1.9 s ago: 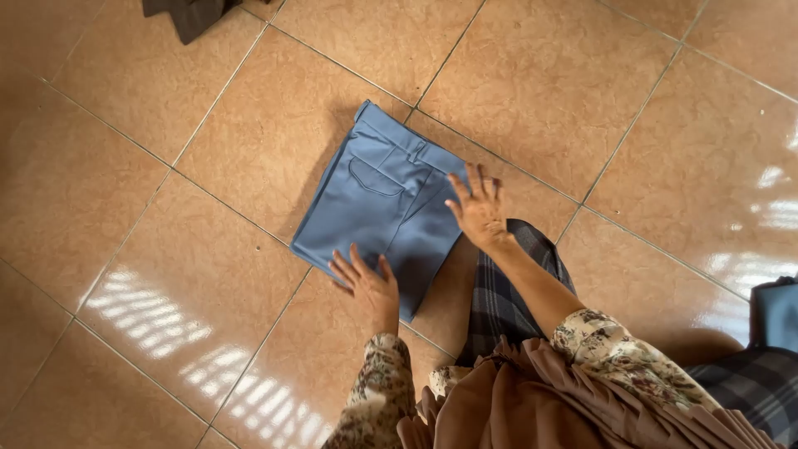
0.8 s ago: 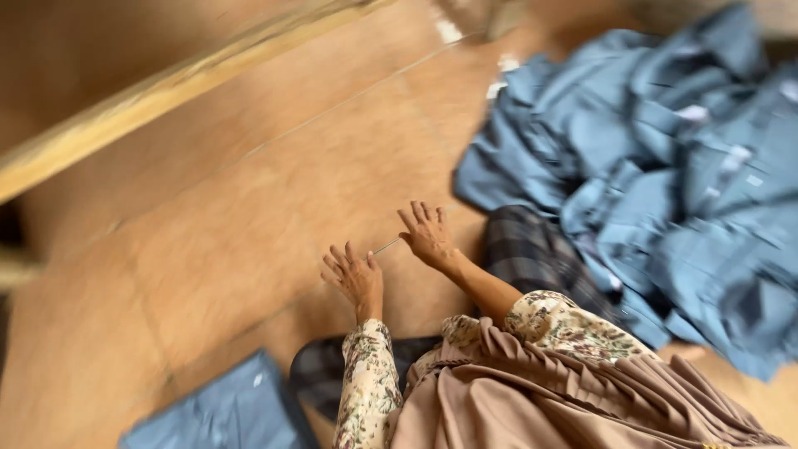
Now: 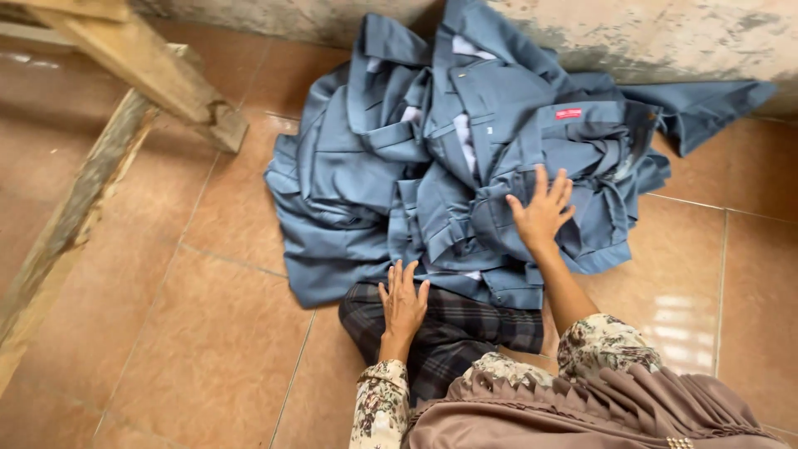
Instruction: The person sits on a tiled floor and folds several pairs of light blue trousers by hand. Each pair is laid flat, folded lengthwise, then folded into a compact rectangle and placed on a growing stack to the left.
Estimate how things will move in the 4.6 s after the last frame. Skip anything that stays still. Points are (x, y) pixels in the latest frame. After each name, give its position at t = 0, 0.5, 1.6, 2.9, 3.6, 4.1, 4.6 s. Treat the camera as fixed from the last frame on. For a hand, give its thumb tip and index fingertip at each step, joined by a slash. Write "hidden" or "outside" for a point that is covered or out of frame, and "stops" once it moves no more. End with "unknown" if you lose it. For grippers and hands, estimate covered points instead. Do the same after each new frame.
light blue trousers with red label: (574, 175) (562, 186) (470, 226) (419, 266) (383, 289) (353, 307) (311, 364)
left hand: (427, 285)/(415, 263) (479, 248)/(450, 225) (407, 329)/(415, 292) (306, 378)/(333, 350) (230, 365)/(240, 364) outside outside
right hand: (510, 201)/(539, 169) (499, 214)/(526, 182) (536, 229)/(537, 216) (334, 349)/(323, 340) (369, 343)/(337, 324) (350, 372)/(326, 366) (318, 434)/(291, 440)

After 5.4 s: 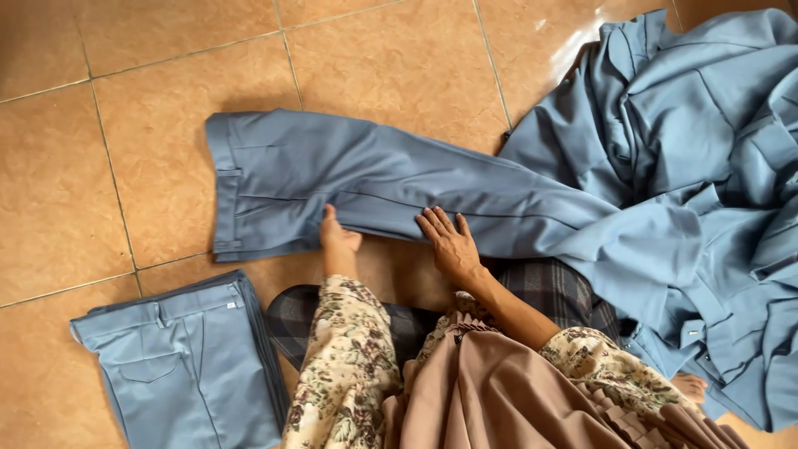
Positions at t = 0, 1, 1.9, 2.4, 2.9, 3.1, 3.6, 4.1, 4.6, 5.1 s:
light blue trousers with red label: (430, 190) (301, 195) (277, 211) (290, 206) (284, 207) (284, 208) (286, 208) (284, 208) (326, 203) (362, 196)
left hand: (324, 205)/(339, 213) (348, 219)/(356, 231) (269, 241)/(263, 263) (272, 242)/(274, 263) (305, 236)/(283, 258) (304, 242)/(288, 258) (303, 242)/(291, 258) (302, 240)/(291, 255) (360, 233)/(366, 258) (463, 256)/(458, 221)
right hand: (440, 247)/(420, 218) (454, 232)/(446, 224) (457, 221)/(465, 213) (459, 167)/(474, 142) (476, 178)/(474, 168) (462, 173)/(464, 160) (470, 163)/(482, 156) (450, 209)/(466, 204) (537, 175)/(536, 166) (534, 158)/(591, 93)

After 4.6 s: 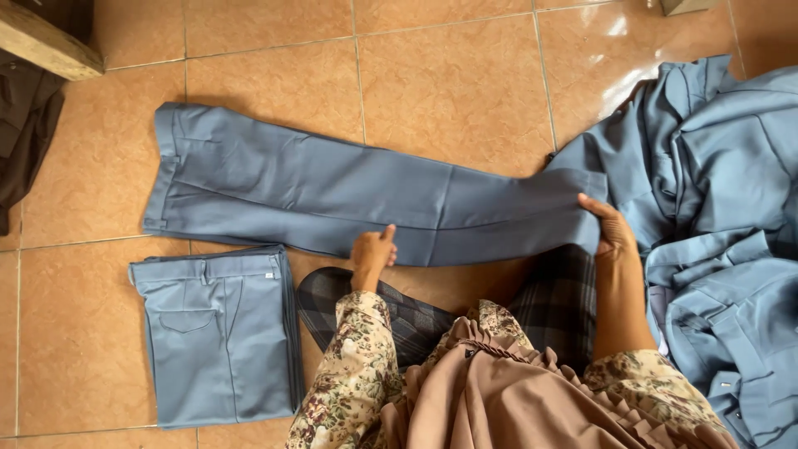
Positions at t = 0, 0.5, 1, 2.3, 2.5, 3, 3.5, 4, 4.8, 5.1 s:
light blue trousers with red label: (368, 197) (403, 194) (357, 194) (434, 187) (466, 180) (428, 189) (434, 188) (435, 192) (373, 220) (410, 188)
left hand: (395, 230)/(397, 254) (490, 269)/(490, 234) (465, 246)/(466, 263) (435, 245)/(435, 212) (487, 272)/(483, 227) (483, 253)/(470, 261) (377, 224)/(363, 220) (389, 232)/(358, 228) (407, 210)/(389, 200) (458, 178)/(435, 158)
right hand: (575, 199)/(575, 191) (576, 175)/(640, 121) (413, 211)/(432, 169) (561, 185)/(570, 164) (548, 164)/(559, 139) (460, 213)/(464, 192) (475, 230)/(478, 201) (485, 240)/(488, 207) (453, 260)/(455, 265) (465, 243)/(474, 222)

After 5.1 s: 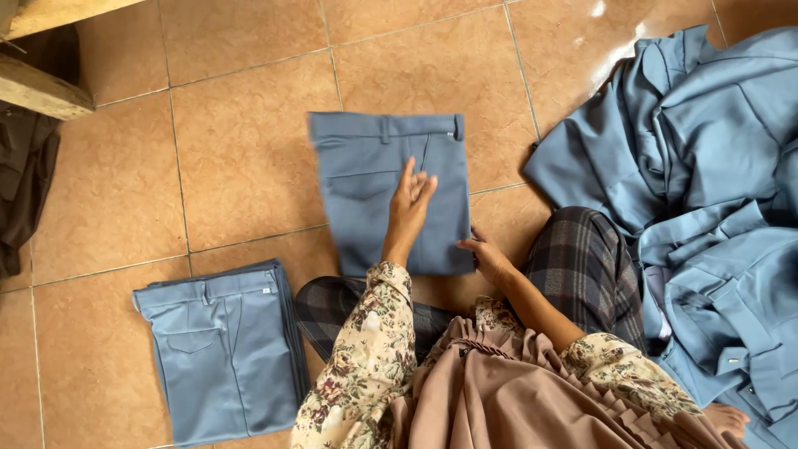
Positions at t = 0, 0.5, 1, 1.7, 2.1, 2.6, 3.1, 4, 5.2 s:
light blue trousers with red label: (393, 193) (401, 195) (407, 196) (421, 191) (420, 210) (397, 217) (186, 352) (222, 348) (222, 348)
left hand: (434, 180)/(411, 162) (445, 260)/(444, 259) (425, 254)/(442, 271) (450, 243)/(439, 253) (431, 256)/(407, 256) (363, 272)/(350, 252) (213, 431)/(172, 433) (239, 392)/(197, 402) (361, 239)/(335, 225)
right hand: (454, 242)/(463, 220) (466, 228)/(468, 231) (459, 177)/(466, 184) (481, 209)/(483, 211) (478, 187)/(492, 190) (450, 150)/(456, 144) (212, 271)/(230, 234) (251, 336)/(220, 321) (378, 230)/(375, 198)

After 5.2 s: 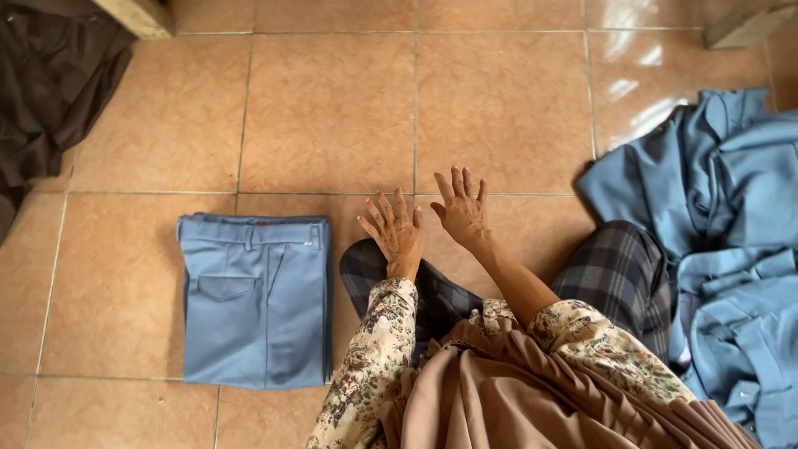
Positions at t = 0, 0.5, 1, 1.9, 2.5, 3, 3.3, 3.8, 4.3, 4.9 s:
light blue trousers: hidden outside outside outside (788, 377) outside (759, 345) (730, 335) (665, 271) (562, 231)
left hand: (418, 208)/(396, 190) (514, 213)/(500, 187) (667, 253)/(675, 222) (760, 301)/(735, 264) (750, 256)/(728, 249) (784, 245)/(792, 238) (585, 254)/(588, 244) (589, 244)/(565, 219) (519, 133)/(509, 105) (356, 181)/(340, 168)
right hand: (432, 206)/(437, 174) (525, 207)/(543, 180) (679, 246)/(718, 230) (687, 297)/(694, 286) outside outside (622, 273)/(629, 274) (588, 267)/(591, 271) (586, 250)/(590, 242) (468, 232)/(464, 226)

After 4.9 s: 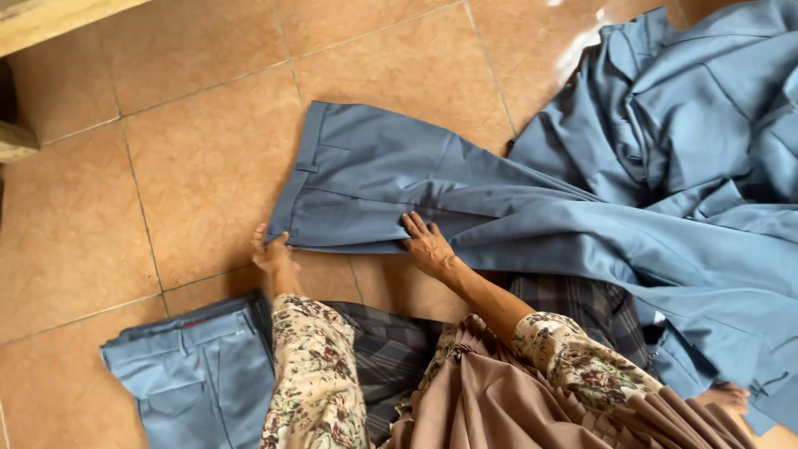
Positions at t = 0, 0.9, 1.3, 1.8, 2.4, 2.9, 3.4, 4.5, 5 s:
light blue trousers: (511, 212) (458, 205) (382, 199) (327, 214) (300, 212) (255, 221) (277, 228) (363, 216) (306, 217)
left hand: (285, 230)/(262, 223) (368, 219)/(368, 235) (266, 226)/(290, 247) (283, 254)/(296, 274) (321, 217)/(336, 212) (229, 235)/(249, 222) (278, 272)/(292, 274) (454, 235)/(450, 216) (475, 273)/(461, 264)
right hand: (411, 249)/(407, 243) (411, 251)/(413, 250) (440, 249)/(439, 251) (415, 244)/(420, 248) (450, 254)/(455, 255) (453, 186)/(447, 193) (460, 217)/(468, 209) (567, 190)/(563, 162) (405, 182)/(405, 156)

